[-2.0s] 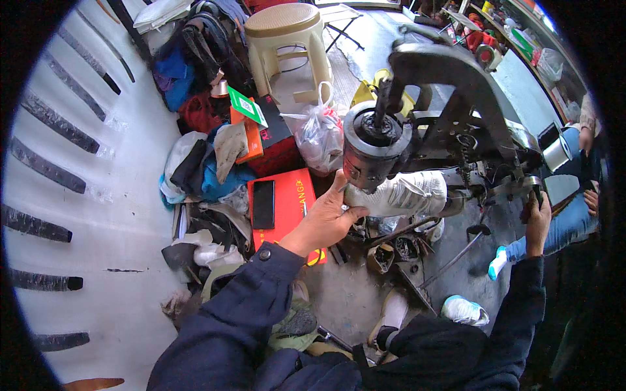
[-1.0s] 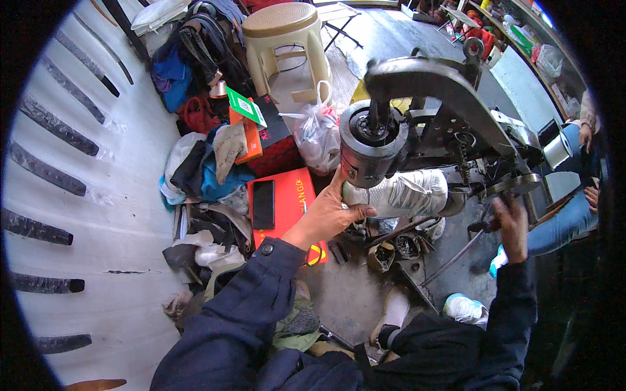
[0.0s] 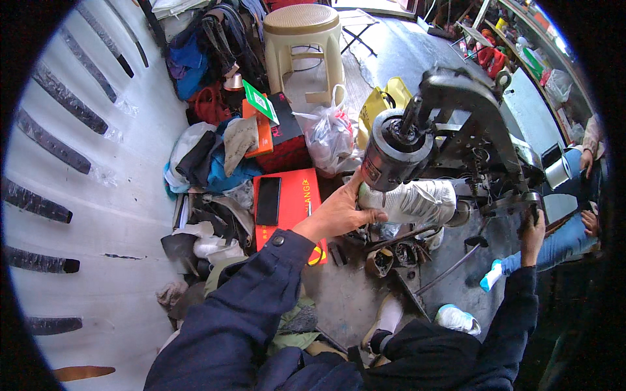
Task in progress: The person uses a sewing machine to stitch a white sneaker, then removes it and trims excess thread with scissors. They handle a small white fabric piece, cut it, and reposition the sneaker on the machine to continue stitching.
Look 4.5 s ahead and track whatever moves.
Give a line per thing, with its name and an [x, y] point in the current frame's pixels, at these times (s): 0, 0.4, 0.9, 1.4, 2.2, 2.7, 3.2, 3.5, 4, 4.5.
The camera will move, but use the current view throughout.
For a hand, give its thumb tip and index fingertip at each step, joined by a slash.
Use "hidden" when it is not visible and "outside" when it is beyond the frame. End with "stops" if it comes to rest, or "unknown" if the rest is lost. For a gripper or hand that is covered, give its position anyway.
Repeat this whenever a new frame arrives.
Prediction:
left hand: [387, 220]/[381, 170] [395, 207]/[382, 171] [395, 213]/[390, 183] [394, 214]/[392, 183] [390, 208]/[361, 155] [374, 204]/[373, 177] [373, 203]/[372, 183] [372, 201]/[370, 182] [349, 187]/[345, 184] [346, 176]/[359, 161]
right hand: [531, 209]/[532, 208] [479, 224]/[478, 226] [529, 208]/[526, 211] [479, 225]/[478, 227] [477, 225]/[477, 229] [521, 211]/[518, 213] [480, 225]/[477, 223] [530, 213]/[528, 212] [475, 223]/[475, 226] [529, 211]/[529, 212]

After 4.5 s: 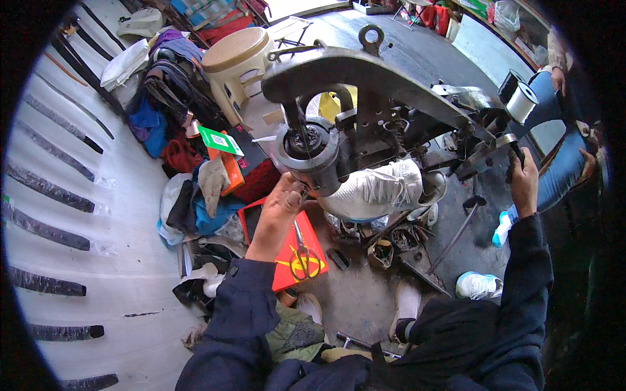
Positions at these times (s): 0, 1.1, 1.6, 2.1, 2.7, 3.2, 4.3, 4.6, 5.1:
left hand: [296, 191]/[309, 171] [311, 205]/[324, 178] [319, 210]/[323, 173] [341, 211]/[329, 177] [342, 211]/[331, 175] [343, 216]/[328, 177] [342, 213]/[330, 190] [342, 212]/[329, 189] [344, 215]/[326, 176]
right hand: [513, 154]/[514, 155] [492, 178]/[491, 175] [514, 154]/[512, 156] [463, 187]/[464, 191] [473, 185]/[473, 188] [510, 162]/[508, 163] [514, 156]/[513, 158] [465, 189]/[466, 193] [498, 169]/[498, 168]

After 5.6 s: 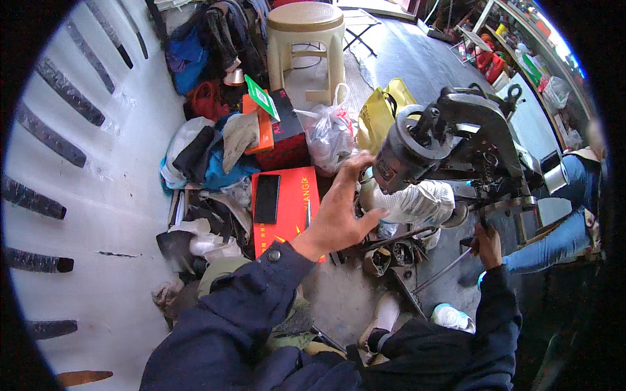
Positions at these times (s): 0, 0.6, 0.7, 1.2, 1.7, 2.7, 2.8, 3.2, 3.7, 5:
left hand: [379, 211]/[374, 168] [377, 214]/[377, 168] [376, 215]/[376, 167] [377, 213]/[380, 172] [373, 213]/[368, 177] [372, 208]/[372, 166] [366, 195]/[370, 167] [394, 212]/[380, 171] [389, 216]/[385, 178] [400, 212]/[393, 183]
right hand: [479, 222]/[477, 230] [524, 216]/[524, 213] [507, 222]/[506, 218] [531, 213]/[528, 211] [481, 224]/[478, 233] [500, 223]/[497, 222] [486, 226]/[484, 226] [476, 224]/[474, 229] [529, 212]/[524, 219] [497, 224]/[494, 225]

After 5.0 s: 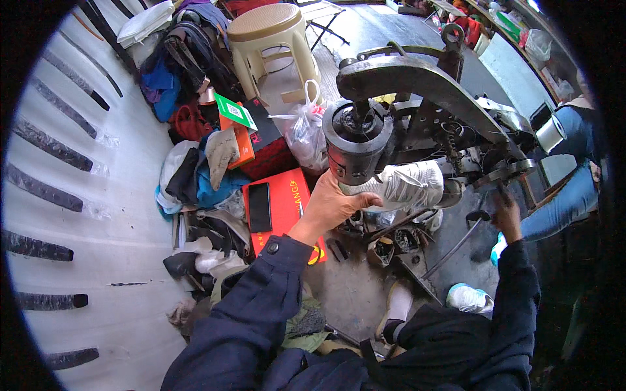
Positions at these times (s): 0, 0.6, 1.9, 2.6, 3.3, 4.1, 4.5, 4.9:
left hand: [382, 202]/[371, 173] [383, 202]/[374, 172] [363, 202]/[352, 168] [362, 196]/[356, 170] [325, 177]/[322, 170] [321, 178]/[341, 161] [336, 187]/[343, 166] [352, 205]/[347, 173]
right hand: [498, 194]/[496, 195] [499, 193]/[500, 188] [473, 200]/[471, 206] [476, 201]/[475, 204] [478, 201]/[477, 205] [528, 180]/[525, 183] [476, 203]/[476, 204] [491, 192]/[488, 201]

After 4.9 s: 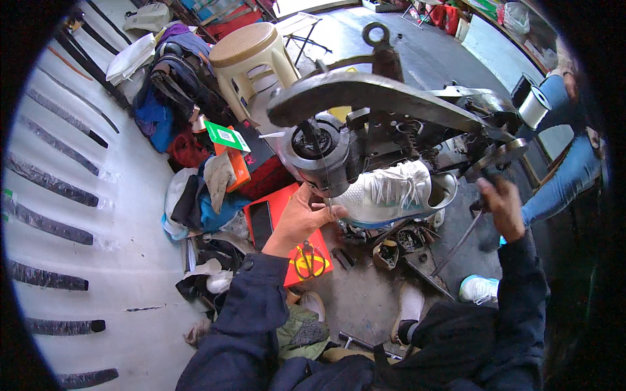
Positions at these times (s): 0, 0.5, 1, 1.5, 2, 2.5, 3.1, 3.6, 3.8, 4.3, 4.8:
sewing machine hand crank wheel: [496, 159] [497, 157] [499, 157] [496, 160] [499, 160] [496, 159] [499, 159] [500, 158] [499, 159] [510, 156] [507, 158]
left hand: [343, 214]/[336, 183] [344, 208]/[338, 178] [340, 207]/[337, 176] [352, 206]/[331, 168] [348, 208]/[334, 181] [350, 206]/[333, 170] [351, 208]/[328, 169] [348, 211]/[338, 167] [349, 208]/[339, 168] [350, 213]/[340, 176] [350, 213]/[337, 177]
right hand: [486, 179]/[485, 189] [483, 188]/[481, 190] [522, 163]/[520, 167] [472, 190]/[471, 190] [523, 161]/[520, 161] [476, 184]/[476, 180] [478, 192]/[476, 182] [475, 189]/[475, 192] [479, 187]/[478, 186] [510, 174]/[508, 168] [530, 153]/[527, 152]

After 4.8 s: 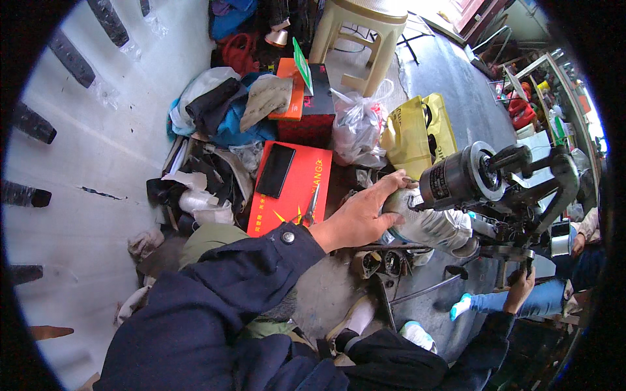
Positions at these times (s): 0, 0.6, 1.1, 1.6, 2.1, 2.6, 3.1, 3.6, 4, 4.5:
left hand: [397, 218]/[407, 181] [394, 217]/[406, 182] [400, 221]/[408, 173] [403, 212]/[413, 171] [394, 215]/[406, 177] [390, 215]/[401, 176] [394, 216]/[404, 183] [404, 191]/[404, 177] [401, 225]/[406, 179] [403, 223]/[411, 178]
right hand: [525, 263]/[522, 261] [521, 261]/[522, 257] [477, 260]/[472, 264] [476, 257]/[472, 265] [524, 264]/[521, 261] [472, 261]/[469, 262] [497, 264]/[495, 261] [470, 258]/[468, 258] [470, 257]/[468, 257] [482, 257]/[476, 259]

